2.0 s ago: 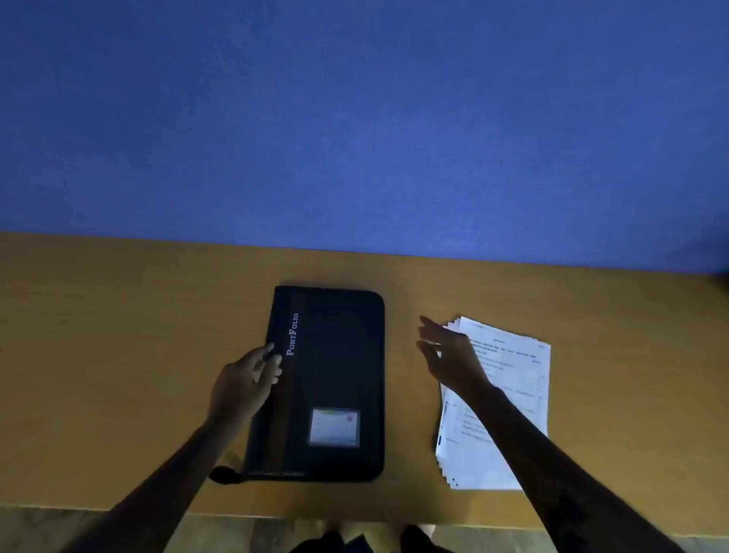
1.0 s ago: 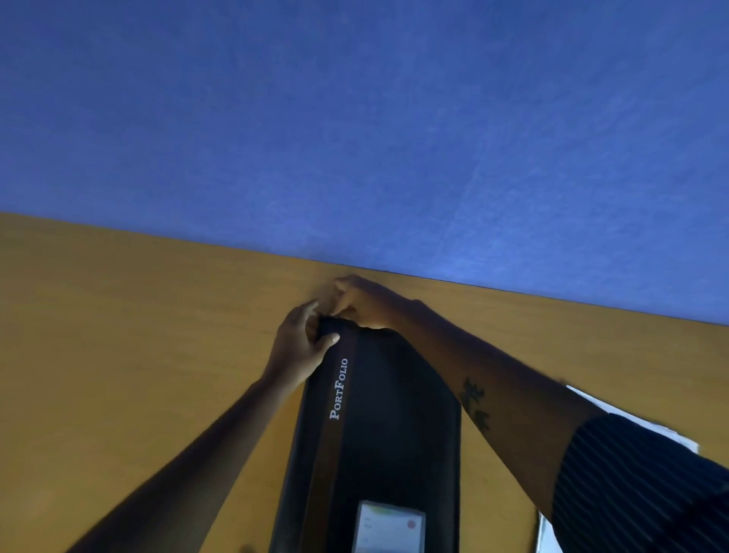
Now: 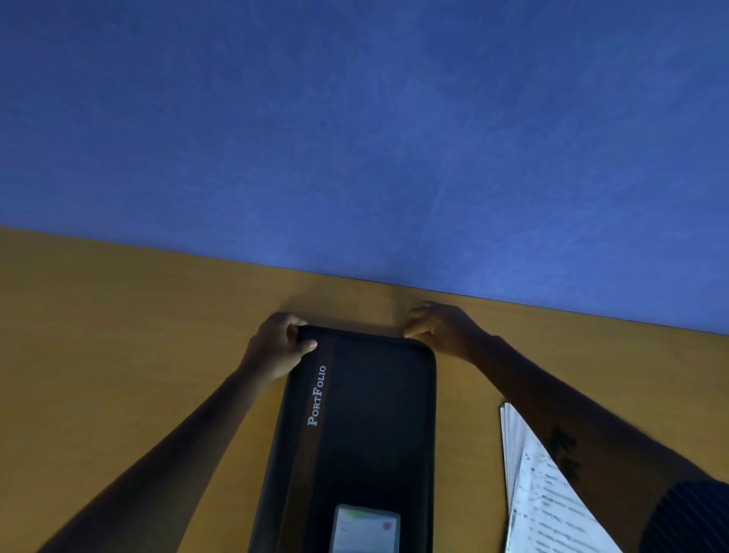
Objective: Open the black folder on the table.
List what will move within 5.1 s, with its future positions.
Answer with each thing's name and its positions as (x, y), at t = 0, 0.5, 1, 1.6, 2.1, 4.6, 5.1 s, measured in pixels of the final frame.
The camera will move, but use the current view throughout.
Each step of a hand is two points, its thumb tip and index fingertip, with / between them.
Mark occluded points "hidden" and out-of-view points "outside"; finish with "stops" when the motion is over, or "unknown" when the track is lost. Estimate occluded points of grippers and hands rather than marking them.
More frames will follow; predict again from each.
black zippered portfolio folder: (353, 447) (355, 443) (354, 445) (355, 455) (349, 464) (349, 470) (292, 471)
left hand: (315, 343)/(304, 325) (387, 345)/(370, 337) (405, 341)/(392, 340) (406, 342)/(390, 339) (439, 401)/(394, 351) (356, 514)/(353, 427) (168, 507)/(179, 466)
right hand: (415, 334)/(402, 333) (433, 337)/(425, 341) (452, 358)/(444, 365) (452, 478)/(442, 485) outside outside outside

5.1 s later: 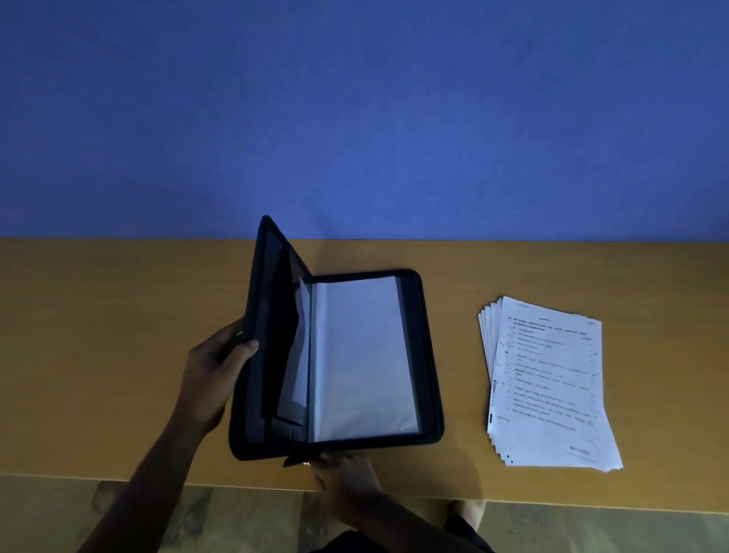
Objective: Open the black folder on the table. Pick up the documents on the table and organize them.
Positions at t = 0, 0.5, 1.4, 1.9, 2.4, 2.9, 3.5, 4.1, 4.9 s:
black zippered portfolio folder: (325, 359) (304, 360) stops
stack of printed white documents: (549, 383) (549, 383) (549, 383) (549, 383) (549, 383) (544, 384) (548, 384) (564, 371) (586, 329)
left hand: (253, 342)/(257, 316) (181, 366)/(170, 334) (233, 391)/(189, 382) (366, 384)/(354, 355) (513, 359)/(484, 346) (509, 342)/(503, 356) (529, 352)/(516, 350) (548, 348)/(543, 343) (545, 323)/(540, 308)
right hand: (316, 486)/(317, 478) (317, 457)/(317, 455) (373, 414)/(374, 390) (471, 403)/(465, 381) (570, 420)/(567, 390) (566, 427)/(565, 394) (565, 422)/(567, 390) (599, 376)/(626, 356) (630, 340)/(626, 325)

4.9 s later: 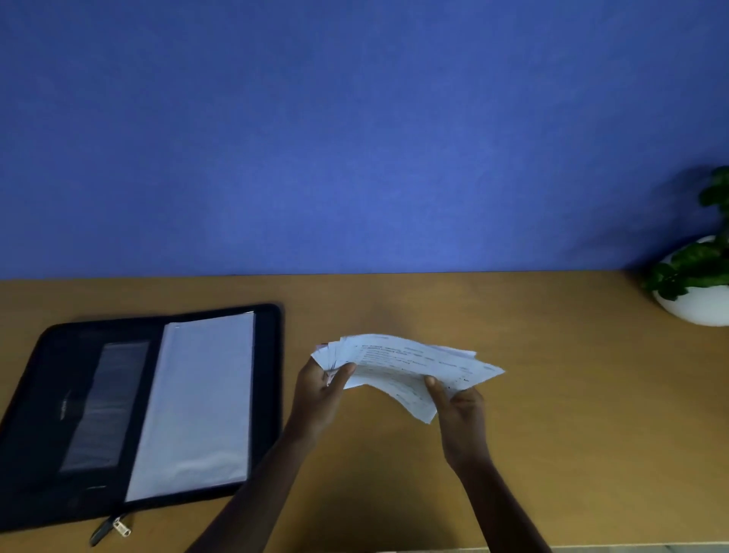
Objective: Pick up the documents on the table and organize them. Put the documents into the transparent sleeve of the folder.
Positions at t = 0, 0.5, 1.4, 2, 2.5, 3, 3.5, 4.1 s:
stack of printed white documents: (399, 367) (400, 360) (397, 367) (390, 371) (394, 365) (387, 385) (385, 379) (371, 397)
left hand: (350, 364)/(349, 349) (369, 368)/(349, 337) (358, 368)/(355, 351) (359, 372)/(355, 355) (337, 369)/(333, 351) (331, 390)/(331, 388) (330, 386)/(327, 372) (315, 386)/(311, 383)
right hand: (432, 378)/(428, 363) (421, 367)/(435, 344) (430, 364)/(431, 346) (386, 341)/(379, 338) (450, 335)/(450, 327) (437, 383)/(432, 372) (435, 380)/(432, 367) (420, 395)/(413, 387)

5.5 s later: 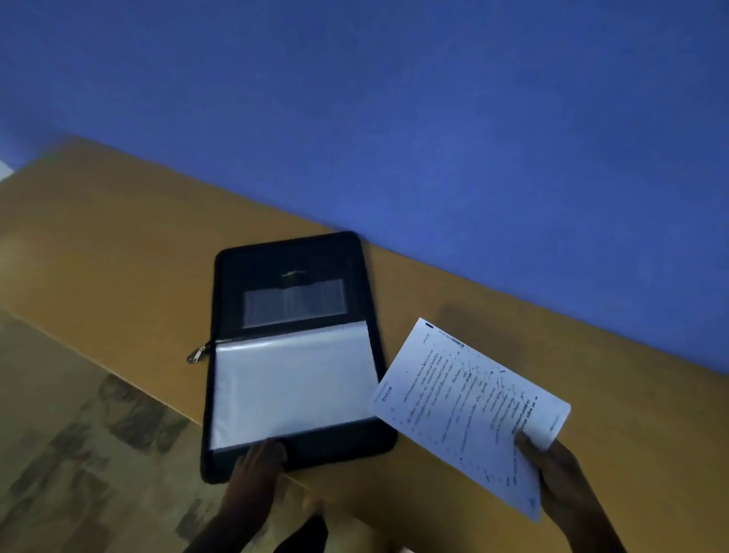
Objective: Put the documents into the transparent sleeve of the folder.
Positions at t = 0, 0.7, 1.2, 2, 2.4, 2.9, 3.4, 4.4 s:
stack of printed white documents: (469, 410) (447, 409) (450, 421) (454, 443) (445, 454) (436, 458) (426, 457) (413, 429)
left hand: (275, 477)/(280, 473) (266, 427)/(267, 414) (317, 427)/(313, 411) (311, 405)/(305, 393) (306, 411)/(317, 384) (305, 426)/(308, 412) (304, 435)/(309, 395) (317, 427)/(308, 399)
right hand: (516, 435)/(511, 421) (495, 434)/(492, 417) (502, 448)/(496, 431) (503, 476)/(498, 459) (495, 483)/(490, 467) (489, 481)/(483, 467) (478, 461)/(471, 444) (458, 459)/(458, 444)

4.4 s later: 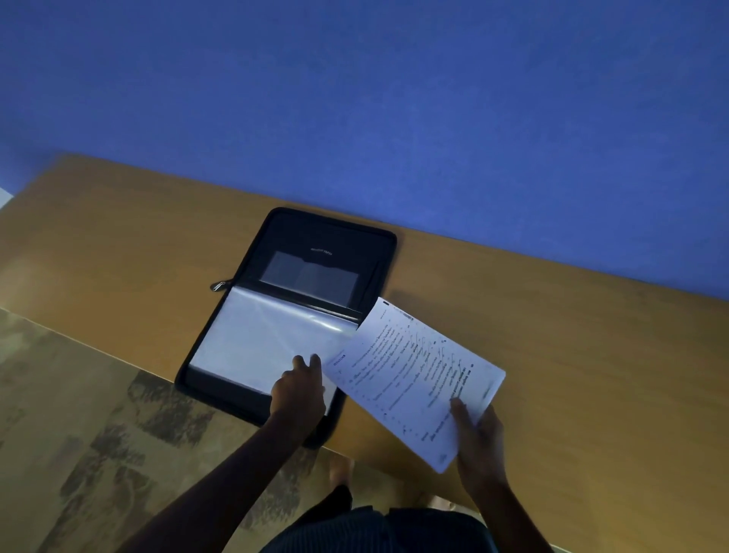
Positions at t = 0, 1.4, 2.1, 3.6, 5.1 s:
stack of printed white documents: (412, 380) (385, 402) (378, 392) (384, 383) (379, 395)
left hand: (323, 389)/(312, 364) (328, 354)/(329, 345) (325, 329)/(332, 322) (302, 397)/(306, 396) (326, 405)/(311, 369)
right hand: (456, 401)/(455, 388) (426, 426)/(424, 417) (424, 415)/(422, 403) (425, 395)/(423, 380) (371, 372)/(341, 324)

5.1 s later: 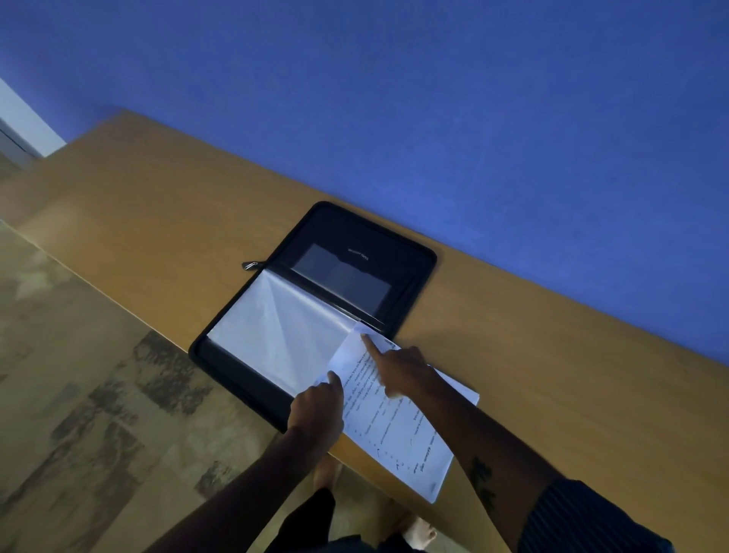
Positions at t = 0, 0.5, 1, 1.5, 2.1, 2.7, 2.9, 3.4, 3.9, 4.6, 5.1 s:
stack of printed white documents: (393, 410) (393, 409) (396, 405) (396, 409) (398, 409) (396, 410) (395, 409) (397, 404) (361, 379) (318, 351) (309, 346)
left hand: (338, 410)/(329, 370) (337, 411)/(331, 371) (336, 413)/(327, 371) (339, 414)/(328, 369) (338, 416)/(328, 370) (338, 421)/(327, 371) (337, 419)/(327, 370) (332, 413)/(325, 373) (315, 407)/(322, 400) (321, 406)/(326, 407) (314, 406)/(320, 405)
right hand: (388, 385)/(367, 330) (384, 376)/(366, 319) (388, 353)/(400, 317) (386, 353)/(399, 334) (408, 349)/(426, 356) (472, 412)/(451, 417) (442, 439)/(444, 427) (449, 438)/(443, 421) (414, 410)/(409, 396) (363, 379)/(357, 369) (360, 372)/(354, 371)

